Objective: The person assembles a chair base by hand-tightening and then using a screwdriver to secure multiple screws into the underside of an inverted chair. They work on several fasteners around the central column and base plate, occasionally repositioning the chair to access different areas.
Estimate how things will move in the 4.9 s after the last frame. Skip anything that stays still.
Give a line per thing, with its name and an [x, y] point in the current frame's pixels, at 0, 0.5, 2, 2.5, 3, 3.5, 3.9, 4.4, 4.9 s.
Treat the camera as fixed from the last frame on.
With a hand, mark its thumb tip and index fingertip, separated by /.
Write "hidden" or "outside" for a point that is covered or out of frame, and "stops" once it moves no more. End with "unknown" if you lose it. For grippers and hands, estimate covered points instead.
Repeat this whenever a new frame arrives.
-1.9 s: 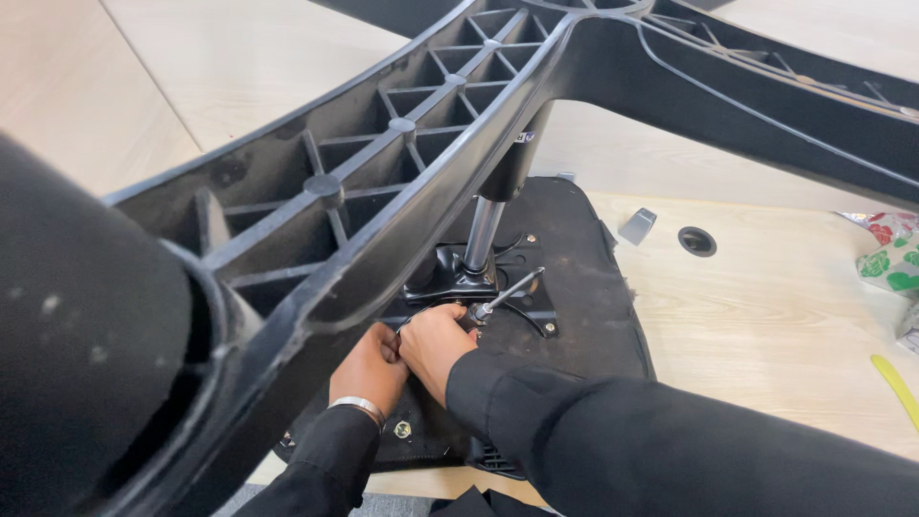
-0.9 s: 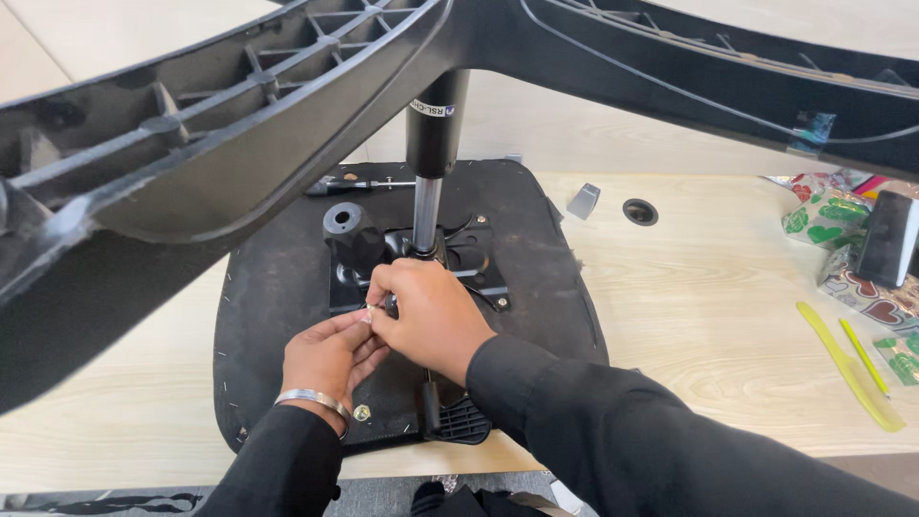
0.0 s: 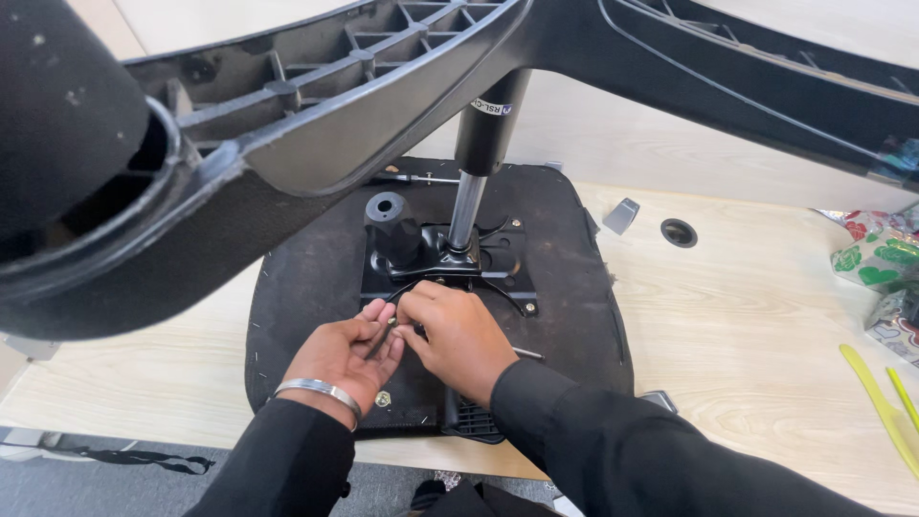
black office chair seat with base: [445, 273] [445, 273] [453, 269] [451, 284] [441, 296] [452, 317] [454, 323] [463, 317] [452, 309]
black-handled screwdriver: [514, 352] hidden hidden hidden hidden [665, 394] hidden hidden hidden
small brass-coloured screw: [391, 323] [406, 296] [419, 328] [419, 328] [419, 328] [419, 328] [419, 328] [419, 328] hidden
left hand: [370, 326]/[381, 306] [395, 295]/[397, 285] [267, 324]/[249, 317] [279, 336]/[261, 338] [288, 350]/[272, 357] [406, 480]/[387, 495] [310, 328]/[313, 348] [335, 276]/[332, 269] [320, 308]/[313, 302]
right hand: [401, 331]/[410, 320] [411, 301]/[421, 285] [443, 323]/[464, 328] [453, 335]/[466, 334] [476, 339]/[481, 330] [551, 347]/[562, 341] [552, 339]/[571, 330] [549, 444]/[603, 472] [571, 403]/[615, 388]

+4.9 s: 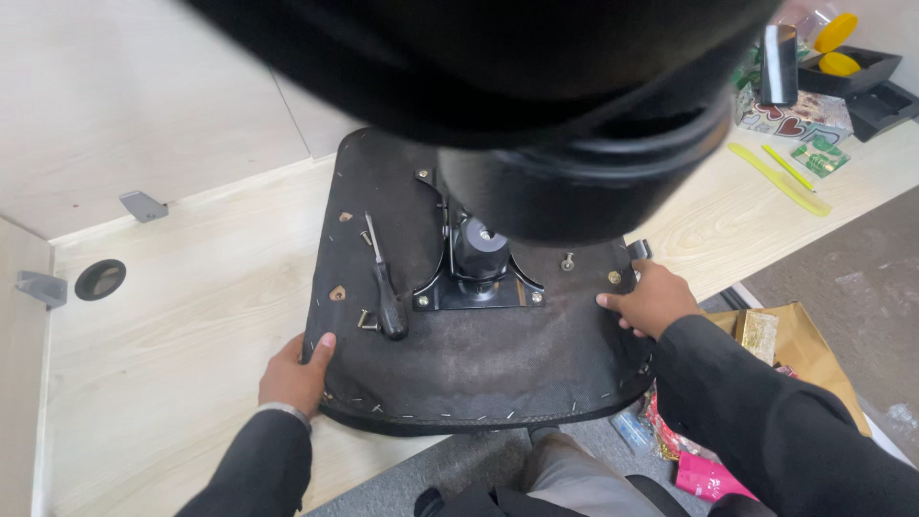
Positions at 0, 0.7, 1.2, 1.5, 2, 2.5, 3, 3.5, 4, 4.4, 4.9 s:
black office chair seat with base: [481, 266] [477, 265] [476, 262] [476, 261] [481, 261] [487, 262] [491, 256] [489, 249] [488, 254] [483, 263] [465, 259]
black-handled screwdriver: hidden hidden hidden hidden hidden hidden [588, 366] [573, 345] [558, 324] [644, 439] [643, 441]
small brass-coloured screw: [569, 261] hidden hidden hidden hidden [536, 241] [509, 296] [454, 280] [405, 265] stops
left hand: [331, 336]/[315, 337] [343, 358]/[328, 365] [347, 356]/[326, 362] [346, 356]/[324, 362] [348, 356]/[320, 358] [350, 355]/[321, 355] [358, 359]/[326, 361] [360, 376]/[342, 398] [363, 377]/[343, 398] [340, 264]/[323, 274] [333, 276]/[329, 289]
right hand: [603, 301]/[628, 272] [511, 244]/[520, 201] [503, 236]/[516, 218] [506, 237]/[512, 217] [510, 242]/[509, 222] [526, 249]/[528, 236] [514, 306]/[514, 300] [387, 264]/[392, 259] [530, 317]/[536, 314] [605, 354]/[618, 378] [608, 335]/[614, 356]

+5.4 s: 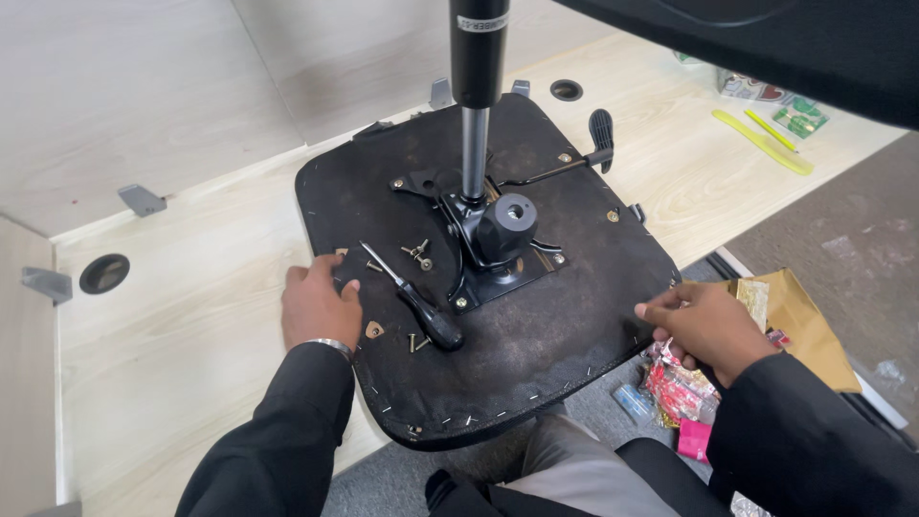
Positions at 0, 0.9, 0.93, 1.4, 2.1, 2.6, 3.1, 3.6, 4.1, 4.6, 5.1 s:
black-handled screwdriver: [672, 357] [669, 257] [667, 256] [667, 250] [736, 197] [690, 212] [661, 192] [643, 231] [720, 262] [731, 266] [698, 239]
small brass-coloured screw: [424, 261] [440, 273] [440, 274] [551, 300] [556, 314] [559, 339] [549, 349] [581, 291] [651, 251] [672, 258] [674, 255]
small metal washer: [427, 264] [427, 264] [427, 264] [427, 264] [427, 264] [473, 322] [517, 376] [542, 312] [604, 275] [635, 280] hidden
left hand: [354, 288]/[336, 269] [437, 281]/[428, 270] [442, 282]/[432, 270] [554, 301]/[543, 288] [556, 320]/[542, 305] [560, 343]/[546, 334] [547, 355]/[533, 337] [590, 296]/[570, 294] [648, 258]/[631, 253] [664, 264]/[645, 257] [668, 254]/[651, 252]
right hand: [638, 310]/[660, 339] [643, 193]/[645, 180] [644, 195]/[645, 182] [642, 211]/[644, 197] [724, 172]/[736, 132] [668, 202]/[664, 167] [637, 181]/[632, 149] [623, 246]/[611, 236] [654, 239]/[658, 256] [676, 250]/[663, 259] [677, 251]/[674, 254]

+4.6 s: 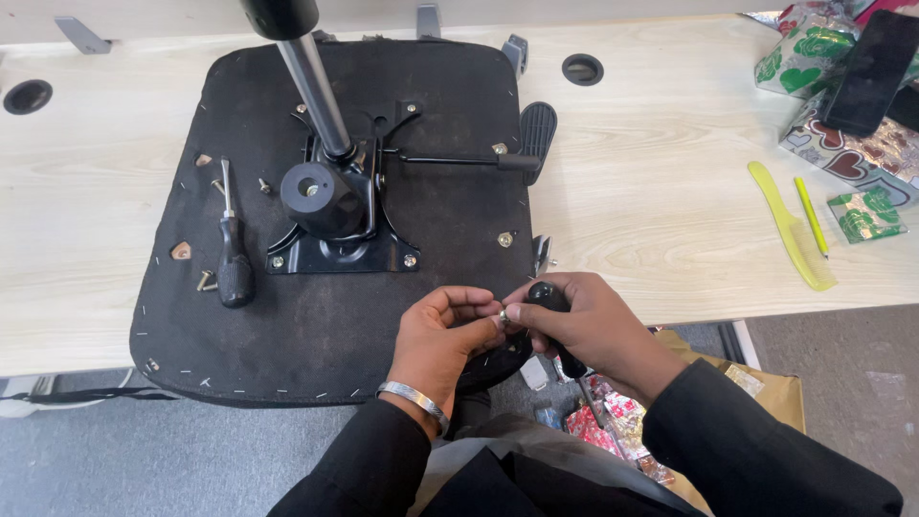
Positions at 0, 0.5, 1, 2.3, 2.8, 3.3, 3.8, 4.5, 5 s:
black-handled screwdriver: [569, 356] [555, 307] [576, 361] [573, 294] [568, 303] [548, 284] [536, 287] [558, 284] [573, 286]
small brass-coloured screw: [504, 316] [513, 314] [514, 325] [515, 331] [516, 335] [522, 337] hidden hidden [526, 343]
left hand: [498, 319]/[490, 300] [515, 309]/[503, 297] [476, 315]/[482, 299] [523, 342]/[519, 322] [525, 344]/[524, 326] [533, 344]/[527, 331] [536, 344]/[519, 324] [556, 344]/[568, 308] [552, 331]/[574, 295]
right hand: [512, 309]/[506, 312] [519, 311]/[522, 311] [528, 310]/[525, 313] [607, 234]/[608, 245] [597, 241]/[601, 251] [515, 278]/[531, 261] [516, 304]/[563, 254] [526, 287]/[603, 279] [552, 282]/[624, 282]

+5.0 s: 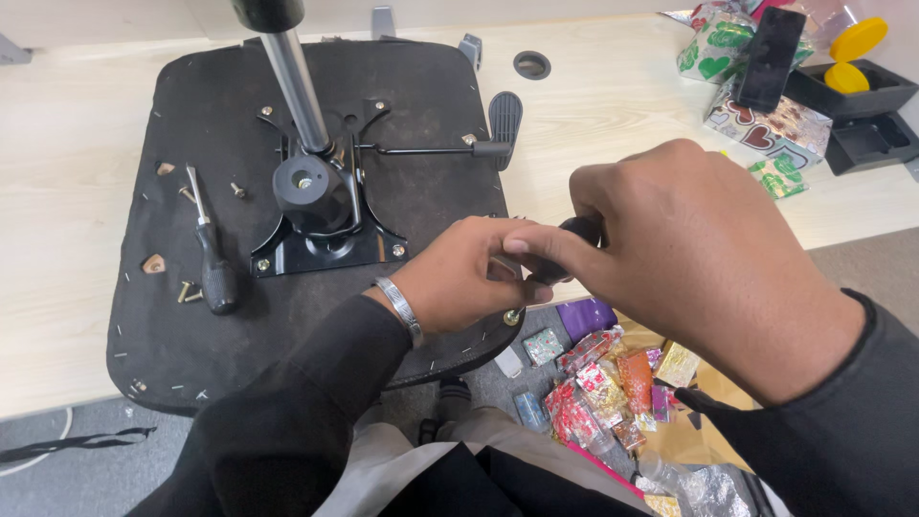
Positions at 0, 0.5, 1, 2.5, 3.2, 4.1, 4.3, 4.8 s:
black-handled screwdriver: [563, 250] [561, 250] [559, 241] [559, 262] [576, 249] [566, 259] [577, 249] [580, 241]
left hand: [546, 297]/[561, 263] [567, 306]/[574, 270] [564, 290]/[565, 262] [580, 313]/[578, 281] [566, 302]/[573, 244] [569, 306]/[561, 264] [567, 303]/[567, 271] [577, 296]/[586, 252]
right hand: [545, 247]/[609, 242] [511, 255]/[572, 238] [543, 264]/[566, 233] [537, 283]/[550, 252] [565, 267]/[585, 237] [575, 195]/[601, 225] [569, 245]/[573, 210] [546, 254]/[575, 212]

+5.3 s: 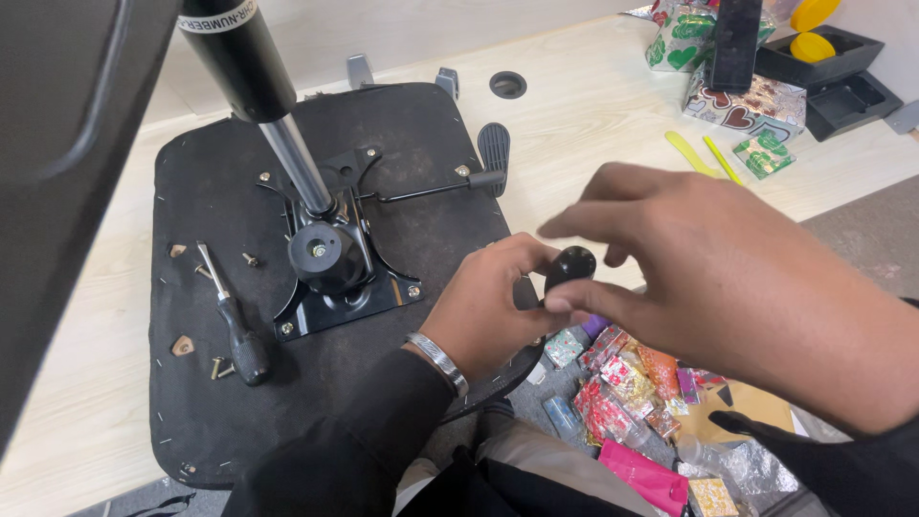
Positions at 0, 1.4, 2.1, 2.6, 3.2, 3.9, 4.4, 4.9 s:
black-handled screwdriver: [567, 273] [566, 299] [578, 308] [579, 304] [572, 294] [577, 283] [600, 276] [599, 274]
left hand: [586, 317]/[578, 265] [538, 326]/[549, 272] [488, 357]/[499, 329] [485, 353]/[494, 319] [488, 348]/[500, 319] [588, 318]/[603, 277] [593, 314]/[614, 269] [597, 319]/[609, 260]
right hand: [555, 293]/[562, 237] [528, 307]/[553, 280] [569, 296]/[631, 275] [574, 302]/[626, 273] [566, 302]/[585, 257] [580, 291]/[566, 254] [571, 295]/[592, 251] [566, 283]/[611, 250]

